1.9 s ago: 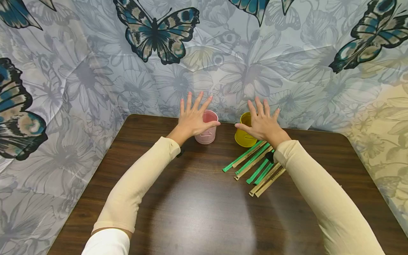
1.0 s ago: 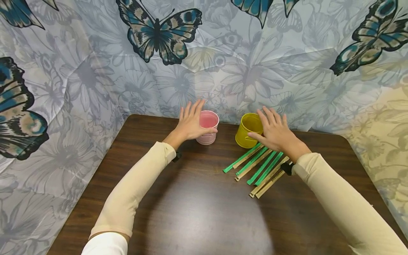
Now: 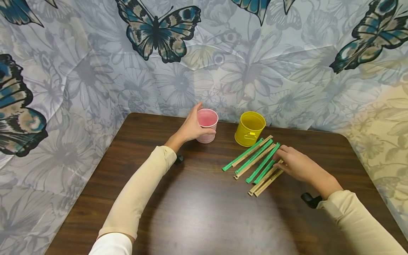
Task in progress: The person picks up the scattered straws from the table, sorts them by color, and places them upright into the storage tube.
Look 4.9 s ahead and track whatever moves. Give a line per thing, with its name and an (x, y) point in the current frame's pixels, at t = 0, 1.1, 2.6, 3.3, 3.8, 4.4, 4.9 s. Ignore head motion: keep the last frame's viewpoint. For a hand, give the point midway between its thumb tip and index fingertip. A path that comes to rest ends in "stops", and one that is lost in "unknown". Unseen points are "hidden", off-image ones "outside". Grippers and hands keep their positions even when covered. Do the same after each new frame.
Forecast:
brown paper-wrapped straw: (269, 174) (270, 177) (265, 151) (238, 118) (214, 100) (200, 108) (194, 114)
right hand: (281, 166) (276, 181) (271, 155) (243, 119) (219, 104) (205, 111) (207, 114)

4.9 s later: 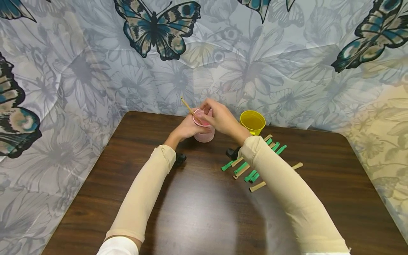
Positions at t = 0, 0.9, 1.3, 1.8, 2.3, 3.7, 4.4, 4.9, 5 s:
brown paper-wrapped straw: (263, 184) (263, 184) (263, 184) (263, 184) (278, 180) (274, 169) (247, 141) (225, 115) (222, 111)
right hand: (206, 113) (238, 142) (253, 155) (266, 174) (272, 178) (271, 167) (245, 139) (228, 113) (224, 108)

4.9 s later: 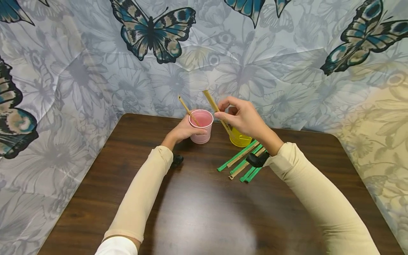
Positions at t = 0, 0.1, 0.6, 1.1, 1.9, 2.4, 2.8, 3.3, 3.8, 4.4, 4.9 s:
brown paper-wrapped straw: (219, 115) (216, 111) (202, 101) (196, 112) (187, 113) stops
right hand: (223, 114) (219, 109) (204, 100) (198, 111) (212, 120) (229, 141) (242, 157) (255, 163) stops

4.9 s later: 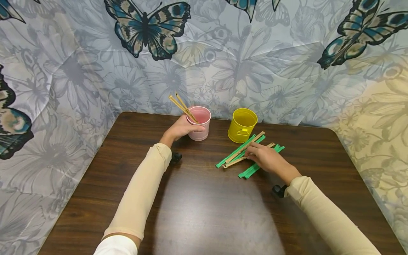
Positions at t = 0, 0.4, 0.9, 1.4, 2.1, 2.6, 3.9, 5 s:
brown paper-wrapped straw: (249, 156) (247, 152) (239, 147) (229, 129) (211, 101) (198, 103) (185, 109) (185, 109)
right hand: (253, 159) (249, 154) (242, 148) (233, 130) (216, 103) (202, 105) (220, 125) (243, 154)

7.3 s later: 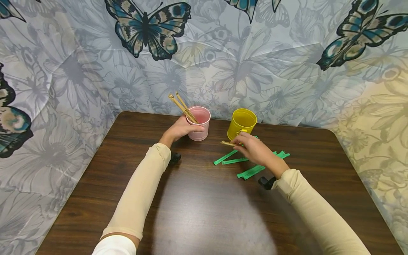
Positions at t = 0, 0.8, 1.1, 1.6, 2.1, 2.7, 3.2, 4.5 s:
brown paper-wrapped straw: (245, 149) (222, 127) (216, 110) (206, 93) (190, 102) (184, 112) stops
left hand: (207, 120) (207, 120) (208, 119) (208, 119) (209, 120) (209, 121) (208, 119) (202, 139)
right hand: (239, 147) (224, 120) (218, 103) (206, 83) (190, 98) (193, 105) (209, 123) (256, 166)

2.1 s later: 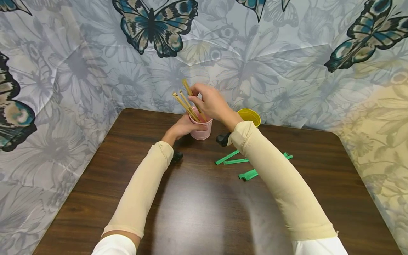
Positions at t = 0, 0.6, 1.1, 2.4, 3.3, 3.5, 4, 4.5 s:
brown paper-wrapped straw: (194, 101) (188, 111) stops
green paper-wrapped straw: (256, 174) (256, 174) (256, 174) (256, 174) (270, 172) (270, 171) (271, 165) (273, 166)
left hand: (212, 119) (213, 120) (212, 118) (205, 139) (244, 127) (248, 123) (252, 116) (253, 118)
right hand: (195, 96) (197, 104) (212, 122) (258, 167) (264, 171) stops

